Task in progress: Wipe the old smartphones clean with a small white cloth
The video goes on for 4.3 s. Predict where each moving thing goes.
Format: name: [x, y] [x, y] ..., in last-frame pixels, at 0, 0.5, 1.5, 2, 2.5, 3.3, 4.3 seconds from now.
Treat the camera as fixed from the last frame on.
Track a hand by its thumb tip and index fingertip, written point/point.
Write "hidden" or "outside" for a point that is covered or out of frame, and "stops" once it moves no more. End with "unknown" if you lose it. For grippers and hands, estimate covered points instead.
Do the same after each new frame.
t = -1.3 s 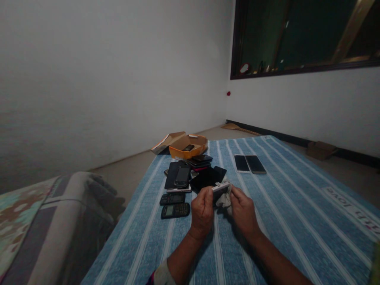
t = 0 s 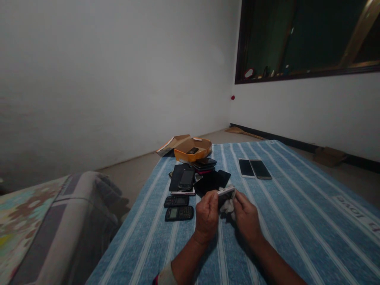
small white cloth: [229, 205] [230, 207] [214, 196] [217, 194] [224, 192] [219, 193] [223, 195]
left hand: [216, 193]/[223, 196] [217, 193]/[223, 198] [216, 200]/[223, 196] [215, 196]/[221, 205] [215, 195]/[223, 199] [217, 196]/[223, 206] [218, 195]/[225, 199]
right hand: [234, 198]/[227, 190] [234, 197]/[229, 190] [223, 199]/[211, 188] [226, 199]/[213, 190] [231, 195]/[220, 188] [225, 198]/[215, 191] [230, 194]/[219, 191]

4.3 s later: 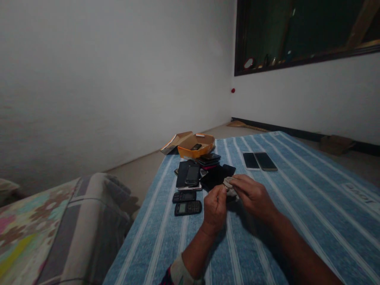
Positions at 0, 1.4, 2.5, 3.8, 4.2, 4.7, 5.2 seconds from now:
white smartphone: hidden [227, 190] [246, 193] [245, 197] [252, 196] [239, 198] [243, 199]
small white cloth: [230, 188] [236, 183] [226, 190] [234, 194] [230, 191] [247, 196] [252, 194]
left hand: [224, 188]/[231, 192] [222, 181]/[226, 184] [223, 188]/[226, 192] [229, 196]/[227, 194] stops
right hand: [236, 187]/[225, 184] [239, 178]/[232, 172] [232, 189]/[224, 188] [239, 197]/[232, 192] [233, 199]/[224, 191] [254, 199]/[244, 189] [259, 201]/[248, 189]

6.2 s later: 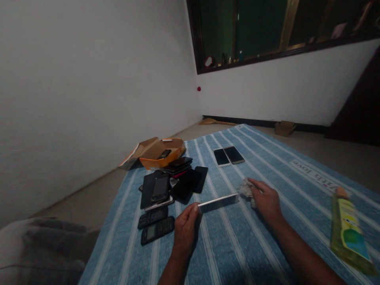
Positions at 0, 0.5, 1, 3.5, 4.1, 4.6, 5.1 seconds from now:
white smartphone: [218, 203] [217, 211] [199, 200] hidden [218, 190] [224, 186] [216, 192]
small white cloth: [247, 192] [252, 190] [253, 188] [253, 189] [243, 183] [201, 191] [225, 183]
left hand: [198, 205]/[202, 205] [193, 204]/[197, 207] [179, 200]/[179, 202] unknown
right hand: [252, 186]/[246, 179] [255, 184]/[252, 179] [256, 182]/[254, 177] [256, 181]/[256, 180] [246, 182]/[245, 171] [207, 198]/[196, 191] [229, 182]/[220, 179]

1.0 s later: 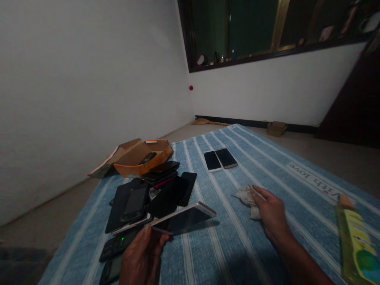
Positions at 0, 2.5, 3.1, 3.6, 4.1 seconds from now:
white smartphone: [184, 219] hidden [207, 205] [215, 199] [205, 207]
small white cloth: [249, 199] [249, 200] [237, 196] [186, 209] [216, 195]
right hand: [252, 192]/[250, 186] [252, 192]/[252, 188] [241, 195]/[239, 180] [193, 218]/[180, 208] [221, 194]/[211, 190]

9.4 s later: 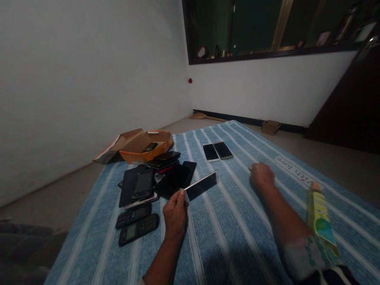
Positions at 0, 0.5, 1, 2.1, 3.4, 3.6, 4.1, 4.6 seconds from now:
white smartphone: [201, 187] [212, 181] [200, 191] [201, 190] [202, 189] stops
small white cloth: [251, 169] [189, 187] [206, 179] [211, 180] [216, 179] [219, 180] stops
right hand: [252, 171]/[247, 171] [197, 191]/[186, 187] [209, 181]/[201, 178] [213, 181]/[205, 181] [217, 177]/[208, 175] [218, 175]/[212, 171] stops

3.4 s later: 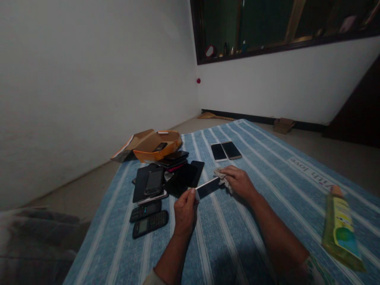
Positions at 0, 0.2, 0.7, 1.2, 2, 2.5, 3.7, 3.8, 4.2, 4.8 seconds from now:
white smartphone: [210, 187] [210, 187] [211, 186] [209, 185] [197, 202] [197, 205] [196, 190] stops
small white cloth: [224, 178] [227, 179] [229, 178] [229, 180] [198, 187] [196, 188] [210, 193] [210, 193] [207, 192] [211, 196]
left hand: [195, 188]/[199, 195] [195, 188]/[199, 195] [195, 189]/[198, 196] [193, 189]/[197, 193] [192, 190]/[195, 181] [193, 187]/[195, 181] [185, 183]/[189, 184] [183, 183]/[187, 183] stops
right hand: [225, 176]/[216, 173] [226, 174]/[219, 170] [227, 174]/[224, 168] [226, 175]/[222, 169] [200, 186]/[196, 187] [197, 187]/[191, 190] [205, 185]/[201, 185] [206, 187]/[201, 187] [206, 185]/[199, 183] [207, 190]/[200, 189]

